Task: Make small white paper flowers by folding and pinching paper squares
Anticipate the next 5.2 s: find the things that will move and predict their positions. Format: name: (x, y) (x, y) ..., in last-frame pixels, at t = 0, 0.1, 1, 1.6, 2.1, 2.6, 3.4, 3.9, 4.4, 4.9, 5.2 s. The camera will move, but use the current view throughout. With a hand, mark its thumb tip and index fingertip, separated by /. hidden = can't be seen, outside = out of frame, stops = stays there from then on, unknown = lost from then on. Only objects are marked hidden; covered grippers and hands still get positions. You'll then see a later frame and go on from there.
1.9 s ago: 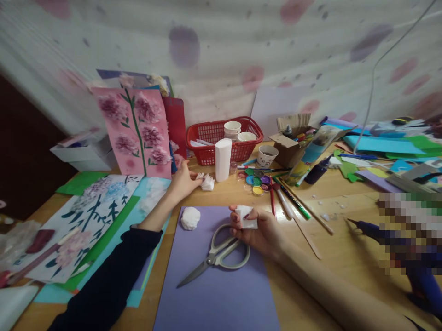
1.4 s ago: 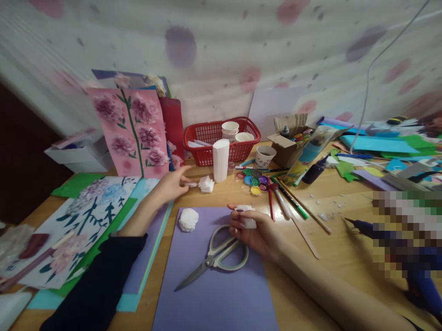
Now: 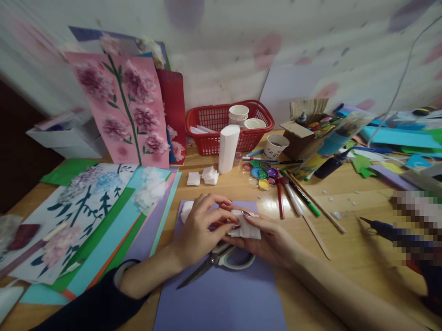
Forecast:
stack of white paper squares: (245, 227) (245, 227) (246, 226) (253, 226) (257, 219) (257, 219) (259, 220) (258, 224) (256, 230) (259, 227) (253, 236)
left hand: (231, 219)/(237, 220) (232, 218)/(237, 221) (228, 219)/(232, 224) (228, 216)/(229, 220) (230, 219)/(238, 218) (220, 209)/(226, 204) (220, 207)/(223, 196) (228, 215)/(220, 219) (241, 233)/(219, 231) (237, 226)/(204, 228) (245, 251)/(212, 245)
right hand: (243, 215)/(228, 207) (244, 215)/(228, 208) (240, 220)/(234, 209) (234, 224)/(238, 232) (238, 218)/(239, 222) (238, 217)/(242, 225) (241, 219)/(247, 226) (238, 223)/(243, 230) (237, 229)/(239, 237) (238, 223)/(243, 233) (232, 233)/(236, 245)

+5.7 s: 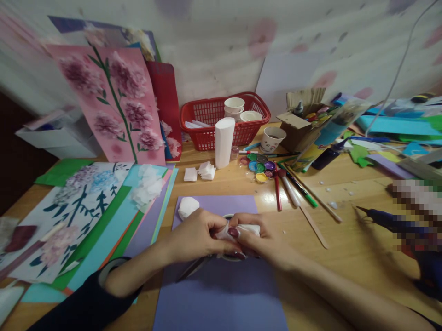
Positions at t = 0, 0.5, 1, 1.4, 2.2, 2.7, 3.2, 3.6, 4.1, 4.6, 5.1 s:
stack of white paper squares: (249, 230) (249, 228) (250, 227) (249, 228) (249, 228) (255, 220) stops
thin white paper square: hidden hidden hidden hidden hidden (217, 208) (203, 189) (228, 216) (221, 205) hidden hidden
left hand: (242, 254)/(217, 249) (250, 268)/(222, 251) (219, 236)/(221, 252) (222, 237)/(221, 254) (224, 239)/(224, 254) (210, 208)/(205, 225) (202, 192)/(197, 208) (225, 222)/(222, 237) (219, 208)/(220, 223) (152, 172)/(153, 177) (226, 210)/(234, 211)
right hand: (229, 227)/(229, 239) (228, 226)/(231, 236) (228, 225)/(232, 236) (228, 228)/(233, 236) (229, 225)/(233, 237) (237, 218)/(241, 226) (239, 209)/(244, 218) (233, 218)/(233, 225) (236, 212)/(238, 220) (233, 212)/(236, 220) (234, 212)/(228, 219)

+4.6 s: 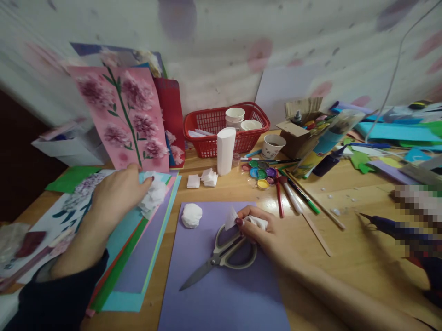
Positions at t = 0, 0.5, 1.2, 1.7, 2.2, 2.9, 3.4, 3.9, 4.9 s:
stack of white paper squares: (257, 222) (259, 225) (259, 224) (258, 224) (258, 220) (244, 220) (242, 219) (259, 226) (259, 229)
thin white paper square: (231, 219) (231, 219) (232, 219) (222, 215) (153, 179) hidden hidden hidden hidden
thin white paper square: hidden hidden hidden hidden hidden hidden hidden (225, 212) (229, 226)
left hand: (157, 180)/(158, 184) (228, 216)/(236, 217) (232, 217)/(236, 216) (225, 208)/(227, 206) (157, 170)/(155, 167) (219, 211)/(219, 208) (225, 210)/(228, 203) (228, 214)/(218, 217) (219, 220)/(222, 228)
right hand: (235, 219)/(238, 227) (236, 218)/(231, 226) (234, 219)/(235, 225) (234, 220)/(237, 228) (236, 215)/(235, 219) (237, 222)/(232, 201) (239, 219)/(232, 203) (236, 223)/(241, 230) (235, 223)/(231, 231)

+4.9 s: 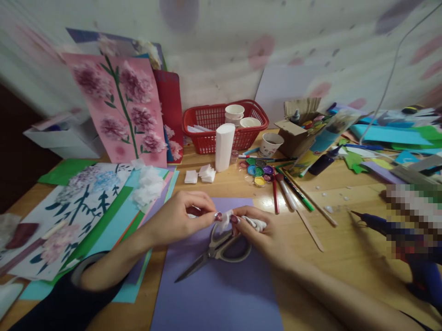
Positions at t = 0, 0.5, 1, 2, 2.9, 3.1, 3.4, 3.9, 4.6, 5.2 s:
stack of white paper squares: (256, 223) (257, 223) (252, 230) (251, 229) (261, 214) (256, 222) (253, 225) (253, 222) (258, 219) (256, 219)
thin white paper square: (226, 220) (227, 218) (225, 219) (226, 221) (204, 193) (227, 209) (229, 213) (226, 214) (213, 192) (226, 209)
left hand: (216, 213)/(219, 222) (221, 223)/(227, 225) (222, 218)/(226, 222) (222, 219)/(227, 223) (197, 192)/(198, 193) (214, 209)/(216, 211) (225, 214)/(227, 220) (221, 211)/(222, 214) (207, 192)/(206, 184) (219, 213)/(225, 214)
right hand: (232, 217)/(227, 225) (233, 217)/(226, 222) (232, 223)/(219, 222) (232, 221)/(221, 223) (241, 205)/(238, 213) (236, 214)/(233, 218) (235, 219)/(231, 224) (234, 216)/(231, 219) (236, 211)/(233, 215) (237, 213)/(234, 216)

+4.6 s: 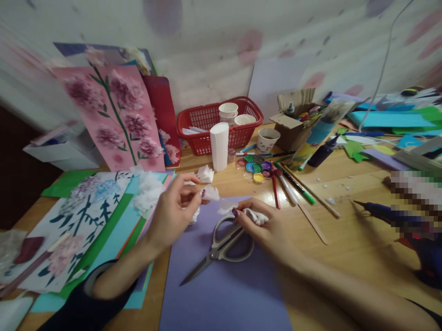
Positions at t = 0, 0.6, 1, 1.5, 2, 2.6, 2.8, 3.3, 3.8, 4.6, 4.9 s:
stack of white paper squares: (257, 217) (256, 217) (252, 223) (252, 220) (251, 220) (250, 220) (251, 220) (254, 216) (251, 220) (243, 215) (243, 219)
thin white paper square: (211, 193) (225, 209) (227, 210) (227, 211) (227, 212) (228, 212) (227, 209) (221, 201) (225, 206) hidden hidden
left hand: (204, 194)/(203, 185) (218, 213)/(224, 214) (221, 215)/(230, 218) (220, 217)/(230, 219) (223, 221)/(231, 219) (223, 218)/(230, 220) (218, 215)/(226, 216) (214, 202)/(212, 199) (231, 217)/(226, 211) (92, 151)/(100, 143) (232, 225)/(235, 222)
right hand: (235, 210)/(233, 215) (236, 212)/(234, 216) (233, 218)/(231, 223) (238, 216)/(234, 222) (237, 216)/(233, 221) (234, 217)/(232, 221) (236, 215)/(235, 221) (235, 211)/(235, 217) (233, 214)/(233, 222) (234, 214)/(230, 197) (227, 220)/(222, 210)

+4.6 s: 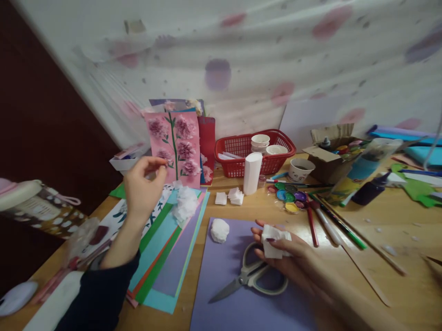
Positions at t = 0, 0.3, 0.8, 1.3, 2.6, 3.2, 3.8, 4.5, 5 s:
stack of white paper squares: (276, 242) (276, 245) (271, 250) (277, 254) (286, 260) (289, 251) (293, 250) (294, 246) (296, 242)
thin white paper square: hidden hidden hidden (259, 234) (251, 229) (262, 254) (265, 249) (266, 250) (269, 233)
left hand: (164, 168)/(169, 163) (265, 249)/(269, 247) (257, 246)/(261, 245) (254, 238)/(253, 237) (249, 223)/(244, 223) (259, 248)/(262, 249) (262, 252)/(264, 255) (260, 255)/(264, 261) (251, 232)/(243, 213)
right hand: (267, 239)/(261, 222) (261, 243)/(254, 232) (267, 232)/(254, 228) (270, 234)/(256, 222) (268, 250)/(267, 264) (267, 247)/(267, 256) (267, 243)/(270, 256) (270, 238)/(275, 250) (276, 230)/(281, 237)

